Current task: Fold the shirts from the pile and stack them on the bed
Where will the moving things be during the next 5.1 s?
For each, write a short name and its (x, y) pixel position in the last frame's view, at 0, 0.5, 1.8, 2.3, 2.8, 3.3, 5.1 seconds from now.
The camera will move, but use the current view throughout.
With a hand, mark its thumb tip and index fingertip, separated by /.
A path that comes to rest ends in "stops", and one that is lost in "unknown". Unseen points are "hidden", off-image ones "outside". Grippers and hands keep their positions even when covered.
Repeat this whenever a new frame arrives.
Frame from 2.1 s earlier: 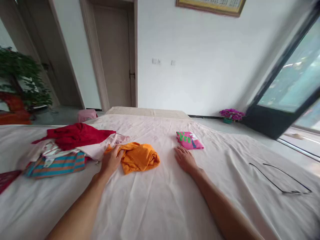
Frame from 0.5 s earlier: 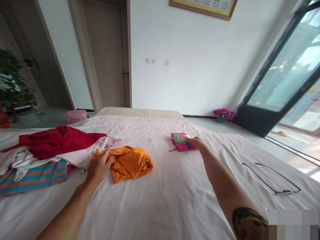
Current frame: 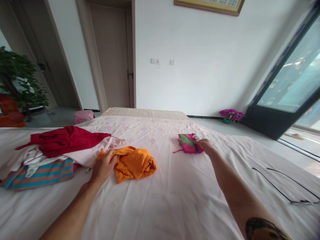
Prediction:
orange T-shirt: (134, 164) (134, 164) (131, 164) (136, 165) (145, 172) (144, 171) (149, 159)
folded pink shirt with green print: (193, 144) (199, 145) (199, 148) stops
pale pink garment: (94, 153) (94, 153) (94, 153) (94, 153) (94, 153) (99, 143) (91, 154)

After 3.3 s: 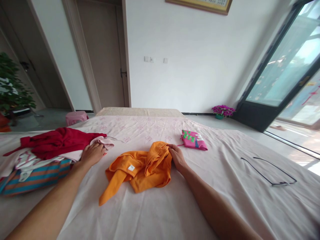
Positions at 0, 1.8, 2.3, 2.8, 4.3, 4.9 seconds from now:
orange T-shirt: (142, 168) (148, 156) (133, 138) (146, 130) (140, 157) (145, 168)
pale pink garment: (95, 143) (88, 154) stops
left hand: (105, 150)/(105, 148) (109, 161)/(112, 155) (94, 112)/(95, 111) (104, 135)/(106, 133) (99, 188)/(107, 182) (100, 201)/(106, 203)
right hand: (169, 150)/(166, 146) (190, 137)/(190, 137) (181, 119)/(181, 115) (185, 136)/(185, 132) (183, 159)/(186, 151) (208, 180)/(205, 173)

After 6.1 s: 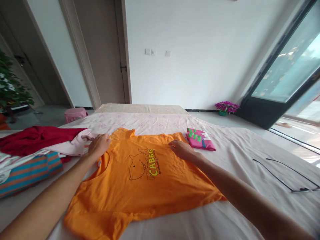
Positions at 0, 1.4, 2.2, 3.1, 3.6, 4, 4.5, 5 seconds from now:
orange T-shirt: (142, 172) (140, 166) (140, 166) (141, 171) (142, 156) (145, 153) (142, 154) (143, 170)
left hand: (108, 139)/(107, 137) (122, 153)/(120, 144) (107, 182)/(111, 166) (53, 235)/(59, 221) (95, 137)/(98, 134) (94, 155)/(92, 149) (79, 178)/(89, 175) (98, 164)/(98, 164)
right hand: (172, 143)/(169, 143) (161, 146)/(165, 139) (167, 170)/(166, 157) (211, 191)/(204, 194) (194, 153)/(193, 154) (193, 151)/(191, 147) (196, 165)/(189, 165) (194, 158)/(191, 157)

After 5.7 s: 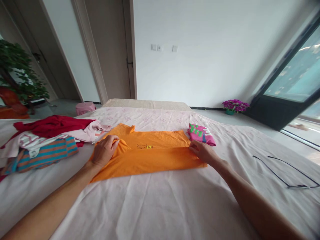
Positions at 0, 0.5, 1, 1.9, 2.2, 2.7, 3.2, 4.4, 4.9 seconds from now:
left hand: (119, 142)/(118, 140) (110, 146)/(107, 145) (111, 143)/(112, 137) (117, 150)/(118, 145) (118, 152)/(116, 151) (105, 139)/(106, 140) (106, 145)/(105, 146) (119, 147)/(121, 143) (121, 146)/(122, 137)
right hand: (191, 149)/(192, 150) (179, 152)/(177, 151) (174, 154)/(170, 151) stops

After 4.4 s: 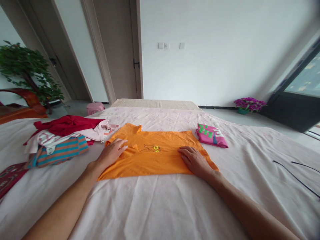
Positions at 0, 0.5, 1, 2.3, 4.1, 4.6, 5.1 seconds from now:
left hand: (127, 147)/(128, 143) (128, 146)/(129, 137) (138, 157)/(140, 147) (104, 156)/(95, 158) (119, 133)/(118, 130) (122, 134)/(120, 132) (115, 139)/(116, 136)
right hand: (182, 155)/(178, 152) (182, 155)/(177, 152) (183, 156)/(177, 151) (182, 156)/(177, 151) (186, 133)/(181, 131) (186, 133)/(184, 135) (195, 140)/(192, 141)

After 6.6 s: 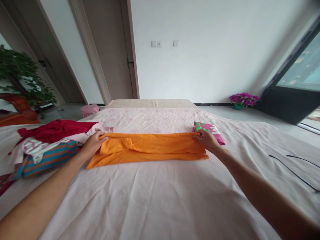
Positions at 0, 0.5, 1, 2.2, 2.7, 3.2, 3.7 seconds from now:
right hand: (195, 137)/(195, 136) (182, 144)/(179, 144) (183, 144)/(180, 144) (183, 144)/(180, 144) (163, 145)/(160, 145) (134, 146)/(130, 143) (130, 147)/(128, 144)

